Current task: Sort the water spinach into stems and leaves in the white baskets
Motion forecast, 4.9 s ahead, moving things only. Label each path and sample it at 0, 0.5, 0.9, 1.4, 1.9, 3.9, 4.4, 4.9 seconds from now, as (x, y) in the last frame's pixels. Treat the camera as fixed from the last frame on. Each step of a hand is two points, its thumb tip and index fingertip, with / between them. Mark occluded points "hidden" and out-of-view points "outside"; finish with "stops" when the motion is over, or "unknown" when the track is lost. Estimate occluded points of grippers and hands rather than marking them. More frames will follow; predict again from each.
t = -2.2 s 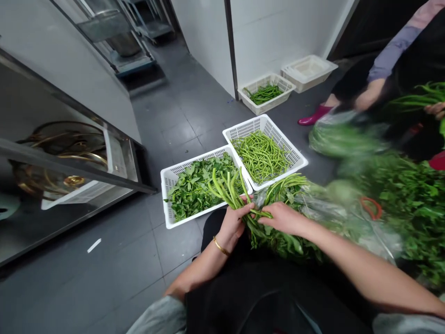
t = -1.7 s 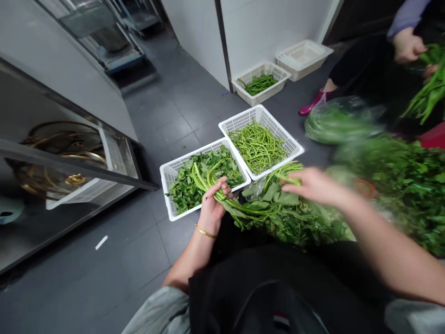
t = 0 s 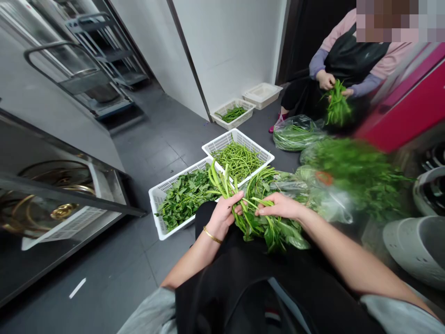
bunch of water spinach: (243, 206) (233, 204) (228, 206) (226, 210) (227, 208) (221, 194) (261, 200) (246, 183)
left hand: (245, 194)/(242, 198) (229, 186)/(228, 192) (216, 188)/(215, 191) (215, 192)/(217, 195) (210, 189)/(213, 191) (201, 173)/(203, 179) (270, 188)/(265, 190) (231, 147)/(236, 152)
right hand: (260, 213)/(260, 216) (323, 176)/(323, 191) unknown

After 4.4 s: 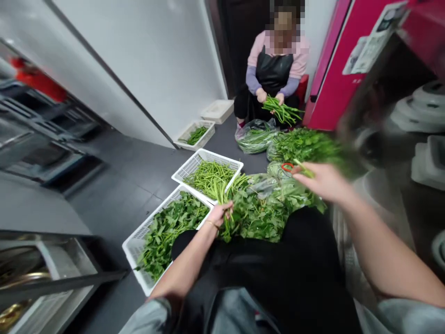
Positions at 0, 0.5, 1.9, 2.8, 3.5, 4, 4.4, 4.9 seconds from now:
bunch of water spinach: (227, 206) (201, 197) (195, 209) (201, 212) (205, 209) (208, 218) (187, 219) (187, 220)
left hand: (232, 192)/(228, 196) (174, 169)/(176, 173) (160, 188)/(165, 193) (176, 196)/(180, 199) (191, 198)/(198, 200) (207, 206)/(211, 209) (146, 208)/(150, 213) (139, 210)/(146, 217)
right hand: (295, 171)/(293, 171) (307, 178)/(304, 173) (234, 196)/(224, 187) (259, 187)/(262, 191) (249, 189)/(254, 196) (235, 228)/(237, 233) (273, 188)/(282, 194) (236, 200)/(230, 190)

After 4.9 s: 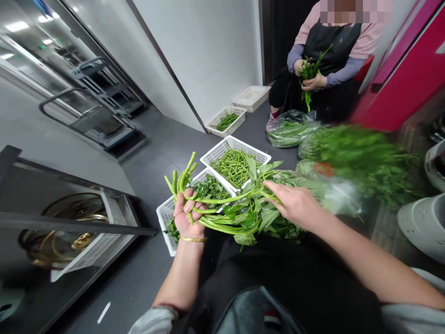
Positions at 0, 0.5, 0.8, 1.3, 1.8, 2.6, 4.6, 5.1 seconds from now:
bunch of water spinach: (219, 210) (231, 212) (230, 210) (231, 215) (231, 216) (226, 199) (222, 208) (202, 221)
left hand: (180, 190)/(185, 199) (201, 196)/(204, 200) (204, 194)/(208, 199) (214, 199)/(218, 204) (221, 202)/(224, 206) (227, 198)/(227, 196) (220, 199)/(225, 201) (198, 208)/(202, 216)
right hand: (269, 200)/(264, 189) (285, 182)/(282, 188) (272, 190)/(281, 191) (293, 173)/(293, 182) (265, 187)/(266, 194) (237, 199)/(242, 201) (255, 149)/(258, 149) (204, 171)/(205, 161)

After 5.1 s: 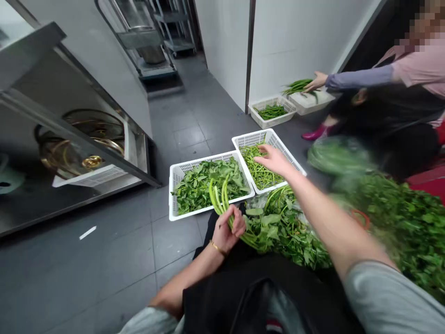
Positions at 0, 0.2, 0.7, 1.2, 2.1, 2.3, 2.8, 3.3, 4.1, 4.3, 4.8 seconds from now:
bunch of water spinach: (235, 223) (257, 213) (311, 232) (312, 236) (302, 217) (296, 218) (300, 226) (294, 215) (294, 212) (293, 211) (284, 216)
left hand: (235, 206)/(237, 217) (249, 183)/(253, 193) (323, 211)/(327, 209) (327, 230)/(317, 225) (321, 202)/(310, 203) (317, 203)/(303, 202) (312, 207)/(307, 209) (297, 195)/(297, 199) (308, 204)/(306, 209) (305, 202)/(303, 206) (292, 204)/(291, 207)
right hand: (253, 166)/(254, 153) (276, 241)/(270, 217) (312, 265)/(310, 244) (329, 249)/(319, 248) (347, 255)/(335, 254) (366, 257)/(342, 249) (389, 227)/(367, 226) (425, 234)/(393, 238) (411, 243)/(397, 253) (395, 241)/(386, 250) (365, 244)/(353, 250)

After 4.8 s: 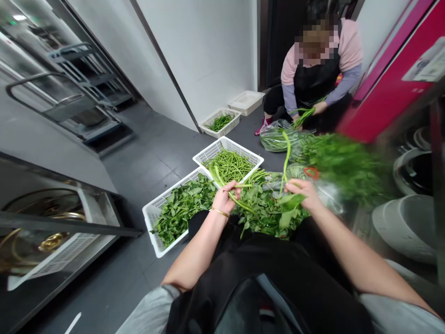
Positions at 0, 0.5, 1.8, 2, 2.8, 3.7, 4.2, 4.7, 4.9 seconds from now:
bunch of water spinach: (235, 193) (251, 195) (226, 190) (228, 194) (226, 191) (236, 194) (216, 176) (208, 174) (206, 172)
left hand: (237, 181)/(237, 184) (253, 186)/(254, 187) (204, 172)/(205, 170) (207, 174)/(209, 172) (212, 180)/(214, 178) (231, 182)/(231, 182) (192, 167)/(192, 162) (176, 162)/(178, 156) (170, 161)/(170, 157)
right hand: (286, 181)/(286, 191) (283, 190)/(286, 200) (275, 194)/(273, 197) (249, 199)/(246, 197) (262, 188)/(261, 184) (248, 190)/(248, 194) (317, 187)/(320, 198) (246, 202)/(243, 199) (245, 205)/(245, 205)

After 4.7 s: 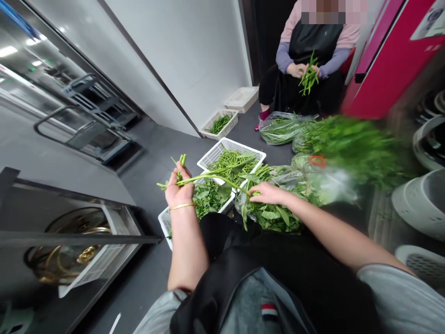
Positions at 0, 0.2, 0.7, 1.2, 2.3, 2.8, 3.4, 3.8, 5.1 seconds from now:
bunch of water spinach: (207, 176) (204, 175) (203, 184) (202, 185) (207, 183) (212, 179) (210, 181) (215, 189) (200, 198)
left hand: (175, 170)/(175, 163) (169, 169)/(168, 166) (172, 179)/(171, 173) (182, 180)/(180, 179) (188, 180)/(186, 179) (183, 174)/(182, 174) (189, 180)/(188, 179) (190, 178)/(190, 179) (194, 196)/(198, 204)
right hand: (248, 200)/(246, 196) (248, 202)/(248, 202) (267, 205)/(270, 205) (308, 163)/(302, 174) (243, 194)/(246, 198) (276, 191)/(288, 194) (266, 214)/(259, 212) (276, 178)/(275, 179) (242, 207)/(247, 210)

